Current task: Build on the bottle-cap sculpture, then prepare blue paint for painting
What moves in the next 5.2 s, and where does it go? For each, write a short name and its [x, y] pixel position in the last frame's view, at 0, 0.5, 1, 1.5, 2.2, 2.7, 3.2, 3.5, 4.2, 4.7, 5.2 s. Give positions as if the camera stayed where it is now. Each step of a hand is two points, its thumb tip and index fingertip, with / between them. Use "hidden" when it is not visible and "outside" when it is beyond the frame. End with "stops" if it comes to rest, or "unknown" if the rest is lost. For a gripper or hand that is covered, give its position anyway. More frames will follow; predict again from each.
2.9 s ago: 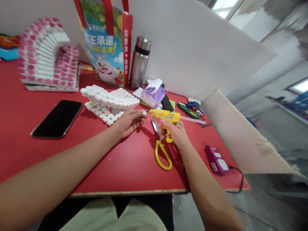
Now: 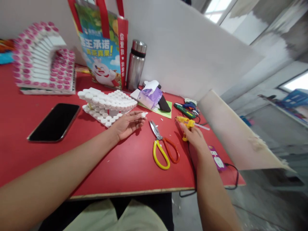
small white bottle cap: [143, 115] [147, 120] [147, 121] [146, 122] [146, 124] [146, 122] [147, 121] [148, 121] [148, 125] [146, 122] [147, 120]
left hand: [142, 116]/[143, 114] [147, 119]/[147, 120] [147, 120]/[149, 120] [147, 121]/[148, 121] [146, 123]/[147, 124] [147, 121]/[146, 122] [147, 121]/[146, 120] [149, 122]/[146, 119] [151, 121]/[149, 127] [147, 121]/[146, 122] [145, 121]/[146, 118]
right hand: [180, 123]/[184, 133] [168, 119]/[162, 110] [155, 121]/[149, 117] [155, 123]/[147, 118] [157, 127]/[146, 123] [157, 121]/[155, 117] [152, 121]/[149, 120] [154, 121]/[152, 118] [156, 124]/[156, 105] [155, 127]/[157, 108] [164, 120]/[162, 117]

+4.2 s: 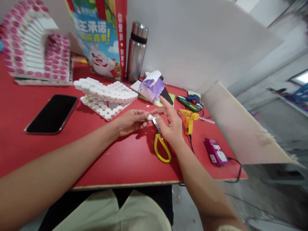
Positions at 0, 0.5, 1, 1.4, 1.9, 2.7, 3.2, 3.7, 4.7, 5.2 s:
small white bottle cap: [150, 117] [147, 114] [148, 113] [146, 109] [146, 109] [145, 109] [145, 109] [145, 109] [149, 113] [148, 111]
left hand: [152, 113]/[151, 119] [148, 113]/[147, 114] [147, 113]/[148, 111] [144, 110]/[145, 107] [143, 110]/[145, 108] [143, 110]/[144, 108] [144, 111]/[145, 108] [144, 110]/[144, 108] [149, 115]/[149, 108] [147, 113]/[148, 107]
right hand: [158, 116]/[158, 96] [156, 120]/[159, 98] [166, 113]/[164, 110] [160, 120]/[158, 119] [161, 120]/[159, 121] [165, 110]/[167, 113] [164, 110]/[166, 114] [163, 113]/[168, 112] [168, 104]/[174, 117] [160, 137]/[165, 135]

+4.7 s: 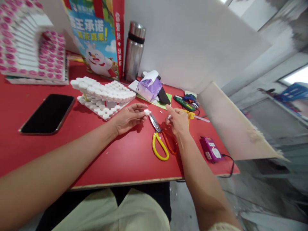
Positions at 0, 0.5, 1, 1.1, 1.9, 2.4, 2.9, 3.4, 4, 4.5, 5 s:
scissors with yellow and red handles: [159, 131] [159, 131] [161, 129] [163, 128] [158, 124] [158, 124] [163, 121] [157, 123] stops
small white bottle cap: [147, 112] [146, 111] [146, 111] [147, 110] [146, 113] [146, 114] [148, 114] [152, 117] [152, 116] [151, 119] [152, 116]
left hand: [147, 115]/[147, 108] [145, 112]/[147, 107] [145, 114]/[146, 108] [145, 113]/[146, 108] [147, 117]/[145, 111] [148, 116]/[146, 113] [149, 116]/[148, 111] [155, 120]/[153, 114] [152, 117]/[153, 116] [152, 119]/[155, 120] [145, 109]/[146, 112]
right hand: [166, 103]/[172, 116] [158, 136]/[163, 134] [163, 139]/[164, 131] [167, 138]/[167, 131] [151, 136]/[158, 121] [150, 133]/[157, 122] [162, 128]/[165, 120] [163, 106]/[164, 123] [155, 113]/[153, 118] [154, 116]/[153, 120] [154, 119]/[152, 112]

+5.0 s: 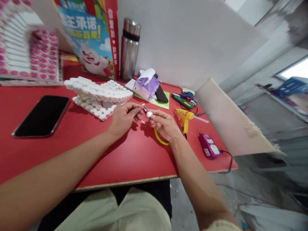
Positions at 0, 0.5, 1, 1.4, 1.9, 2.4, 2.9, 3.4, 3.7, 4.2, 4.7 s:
left hand: [142, 108]/[143, 111] [150, 116]/[149, 116] [151, 116]/[148, 117] [151, 118]/[148, 120] [149, 119]/[150, 115] [147, 117]/[149, 117] [150, 118]/[146, 119] [147, 115]/[147, 116] [147, 116]/[149, 114] [149, 118]/[148, 115] [145, 115]/[147, 110]
right hand: [151, 117]/[149, 111] [148, 115]/[149, 114] [146, 117]/[147, 116] [144, 118]/[147, 118] [146, 116]/[149, 116] [151, 116]/[148, 112] [146, 119]/[145, 115] [148, 120]/[145, 112] [149, 118]/[149, 113] [150, 116]/[153, 117] [186, 126]/[194, 131]

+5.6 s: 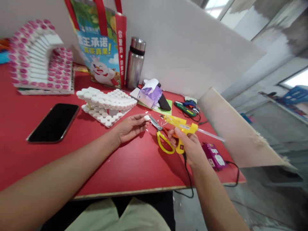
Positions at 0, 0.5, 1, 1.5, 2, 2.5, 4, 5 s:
yellow hot glue gun: [181, 127] [173, 129] [171, 130] [172, 131] [174, 130] [189, 125] [190, 129] [190, 129]
small white bottle cap: [147, 118] [149, 120] [148, 121] [148, 120] [148, 120] [150, 122] [155, 142] [129, 111]
left hand: [146, 120]/[148, 116] [148, 122]/[150, 119] [147, 122]/[150, 119] [146, 122]/[149, 119] [147, 122]/[149, 120] [151, 124]/[151, 120] [154, 147]/[166, 124] [157, 153]/[143, 151]
right hand: [174, 127]/[171, 134] [165, 128]/[167, 144] [164, 130]/[168, 147] [165, 132]/[169, 149] [166, 130]/[169, 147] [182, 124]/[178, 129] [158, 146]/[154, 143] [128, 112]/[130, 112]

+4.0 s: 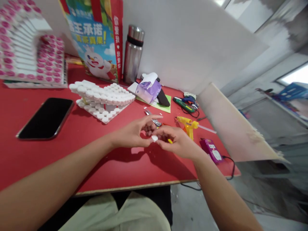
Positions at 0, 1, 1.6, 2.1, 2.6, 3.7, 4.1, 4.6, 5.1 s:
small white bottle cap: [154, 138] [127, 107] [123, 107] [121, 107] [121, 107] [119, 108] hidden hidden hidden
left hand: [153, 143]/[165, 120] [156, 148]/[142, 147] [156, 148]/[144, 148] [156, 148]/[144, 147] [156, 148]/[144, 147] [156, 149]/[145, 148] [156, 148]/[142, 146] [156, 146]/[144, 146] [157, 146]/[144, 146]
right hand: [158, 142]/[153, 139] [126, 108]/[128, 107] [123, 109]/[125, 108] [125, 109]/[123, 108] [127, 108]/[122, 107] [124, 108]/[120, 109] [134, 105]/[130, 105] [130, 107]/[126, 107] [132, 102]/[136, 109]

